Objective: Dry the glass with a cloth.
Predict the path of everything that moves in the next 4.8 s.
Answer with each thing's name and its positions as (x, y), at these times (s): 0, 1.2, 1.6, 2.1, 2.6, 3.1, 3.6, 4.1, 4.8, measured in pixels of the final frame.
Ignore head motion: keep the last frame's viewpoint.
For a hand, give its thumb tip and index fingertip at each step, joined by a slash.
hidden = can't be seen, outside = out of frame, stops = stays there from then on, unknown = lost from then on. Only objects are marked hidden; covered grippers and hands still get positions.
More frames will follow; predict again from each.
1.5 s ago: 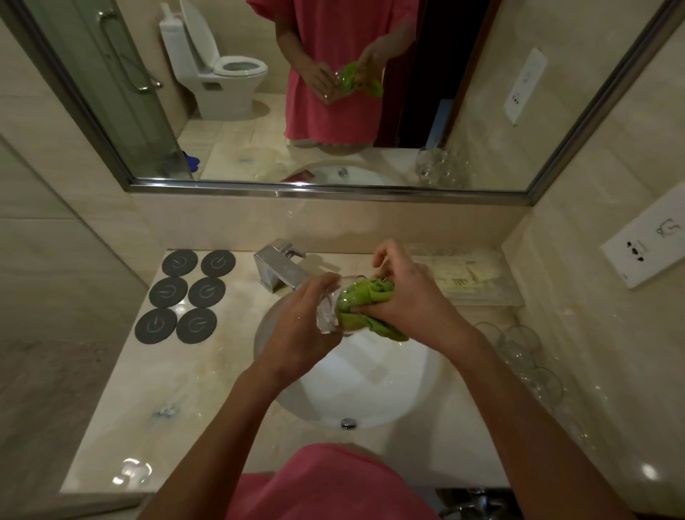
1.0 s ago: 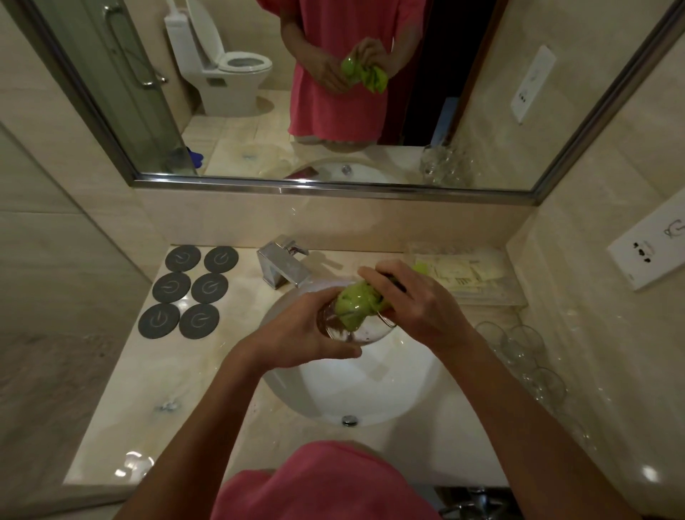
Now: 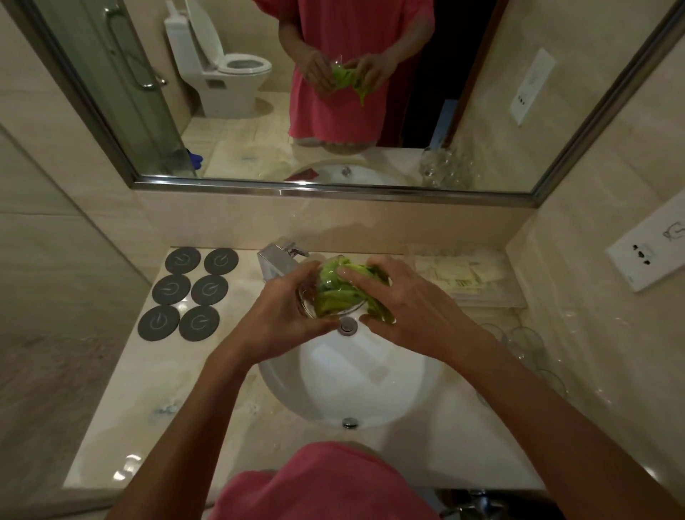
green cloth: (345, 289) (378, 297) (371, 278) (357, 263) (390, 289) (384, 317) (368, 302) (353, 315) (374, 279)
clear drinking glass: (326, 289) (338, 299) (330, 294) (338, 299) (325, 285) (312, 318) (326, 292) (337, 286) (337, 286)
left hand: (343, 322)/(331, 264) (335, 323)/(335, 264) (350, 323)/(330, 270) (357, 322)/(336, 280) (342, 312)/(322, 255) (291, 334)/(306, 291) (345, 325)/(332, 271) (356, 315)/(342, 265) (357, 301)/(346, 268)
right hand: (365, 317)/(344, 265) (355, 303)/(349, 294) (381, 251)/(368, 257) (336, 270)/(370, 262) (375, 256)/(393, 260) (372, 287)/(389, 291) (374, 278)/(363, 275) (358, 285)/(331, 292) (378, 269)/(375, 260)

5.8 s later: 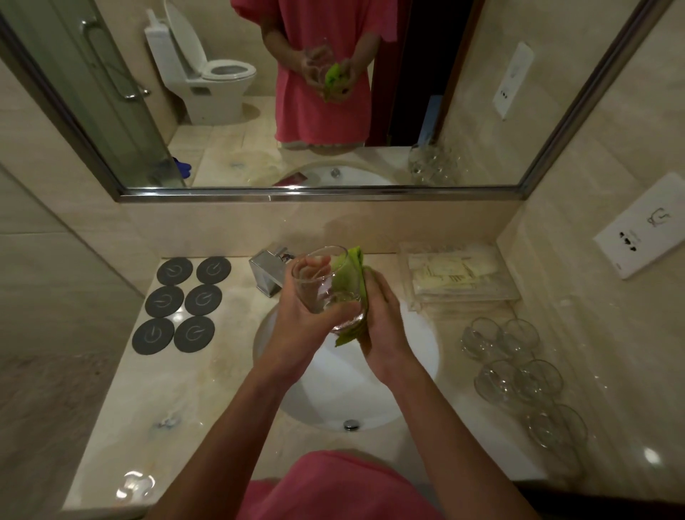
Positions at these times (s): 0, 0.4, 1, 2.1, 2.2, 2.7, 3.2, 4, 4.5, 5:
green cloth: (351, 292) (357, 292) (376, 275) (376, 315) (392, 323) (530, 379) (620, 439) (572, 401) (490, 353) (478, 303)
clear drinking glass: (329, 287) (314, 274) (326, 285) (346, 310) (357, 315) (461, 375) (516, 426) stops
left hand: (360, 309)/(332, 267) (350, 287)/(311, 256) (356, 308)/(331, 256) (361, 340)/(356, 277) (371, 347)/(368, 285) (468, 412)/(470, 352) (496, 459)/(525, 415) (516, 441)/(531, 397) (489, 360)/(493, 331) (473, 288)/(461, 299)
right hand: (362, 272)/(345, 270) (358, 275)/(355, 273) (368, 264)/(378, 244) (356, 302)/(377, 294) (366, 308)/(389, 298) (540, 354)/(553, 372) (653, 412)/(664, 433) (605, 379)/(614, 394) (509, 329)/(516, 327) (498, 276)/(499, 288)

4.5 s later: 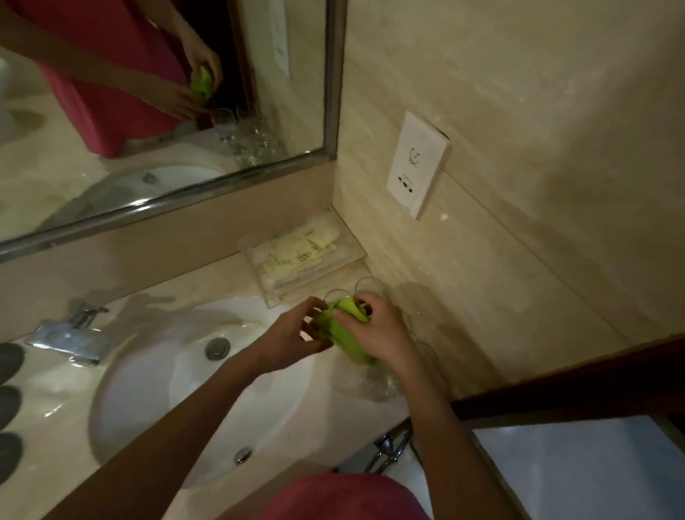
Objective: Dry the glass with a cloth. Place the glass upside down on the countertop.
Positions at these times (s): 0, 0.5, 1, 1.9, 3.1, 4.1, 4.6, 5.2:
green cloth: (345, 326) (331, 275) (348, 281) stops
clear drinking glass: (338, 299) (338, 299) (338, 299) (319, 309) outside outside outside outside
clear drinking glass: (370, 289) (370, 289) (370, 289) (351, 298) (10, 415) outside outside outside
left hand: (334, 342)/(330, 311) (313, 268)/(306, 283) (324, 281)/(323, 276) (326, 331)/(316, 291) outside outside outside outside
right hand: (336, 308)/(348, 300) (328, 250)/(335, 259) (360, 256)/(367, 257) (336, 307)/(340, 284) outside/(12, 393) outside outside outside

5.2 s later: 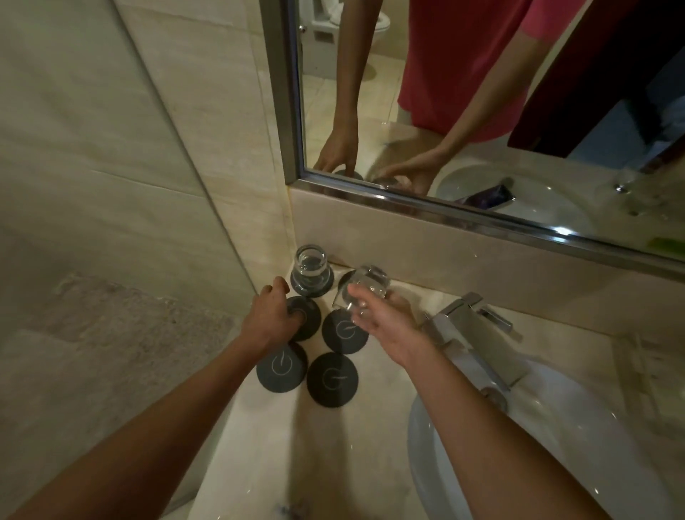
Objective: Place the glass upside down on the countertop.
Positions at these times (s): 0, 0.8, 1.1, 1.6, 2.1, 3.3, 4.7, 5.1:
clear drinking glass: (362, 291) (359, 279) stops
clear drinking glass: hidden hidden hidden hidden hidden outside (365, 386) (302, 316)
clear drinking glass: hidden hidden hidden hidden hidden outside (488, 445) (406, 367)
left hand: (303, 313)/(287, 292) (297, 318)/(289, 298) (302, 318)/(294, 301) (364, 350)/(357, 339) (654, 506)/(655, 504) outside (363, 371)/(382, 373) (328, 333)/(301, 307)
right hand: (346, 290)/(356, 290) (335, 297)/(370, 262) (331, 295)/(366, 260) (395, 349)/(401, 334) outside outside (431, 425)/(442, 365) (384, 366)/(403, 322)

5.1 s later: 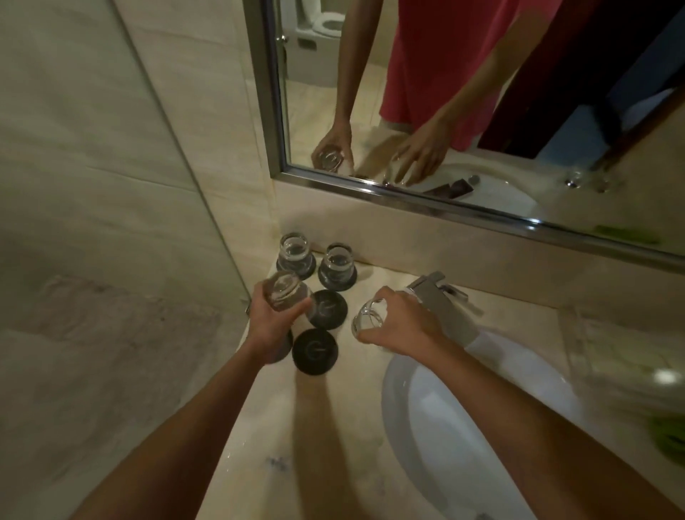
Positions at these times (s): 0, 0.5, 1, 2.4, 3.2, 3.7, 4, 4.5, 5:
clear drinking glass: hidden hidden hidden hidden hidden outside outside outside (485, 441)
clear drinking glass: (371, 321) (358, 313) (355, 309) (331, 303) stops
clear drinking glass: hidden hidden hidden hidden hidden outside outside outside (561, 464)
left hand: (310, 307)/(286, 286) (301, 305)/(276, 274) (299, 315)/(269, 272) (293, 340)/(291, 339) (611, 463)/(606, 452) outside outside outside/(667, 519) (518, 441)/(500, 468)
right hand: (357, 331)/(374, 296) (343, 319)/(362, 289) (347, 286)/(354, 316) (321, 326)/(348, 279) (679, 510)/(661, 486) outside outside outside (579, 509)/(569, 445)

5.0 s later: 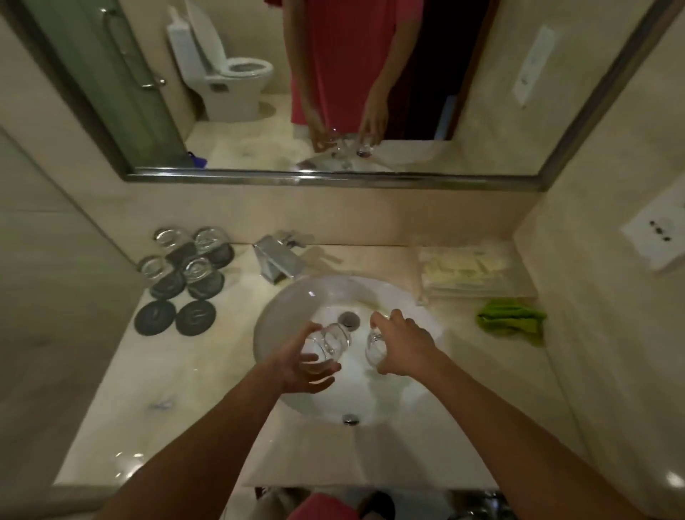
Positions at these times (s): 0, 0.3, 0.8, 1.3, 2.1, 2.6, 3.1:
clear drinking glass: (326, 345) (228, 317) (139, 298) (144, 306) (146, 305) (155, 308) (153, 305)
clear drinking glass: (380, 345) (298, 326) (226, 310) (213, 304) (180, 293) (183, 303) (188, 305)
left hand: (328, 328)/(330, 357) (227, 307)/(245, 314) (163, 305)/(130, 294) (167, 318)/(136, 289) (160, 303)/(140, 287) (167, 319)/(147, 286) (164, 310)/(145, 280)
right hand: (380, 367)/(375, 325) (294, 349)/(293, 309) (217, 328)/(227, 294) (201, 316)/(222, 289) (175, 281)/(176, 301) (168, 322)/(189, 291) (176, 328)/(195, 288)

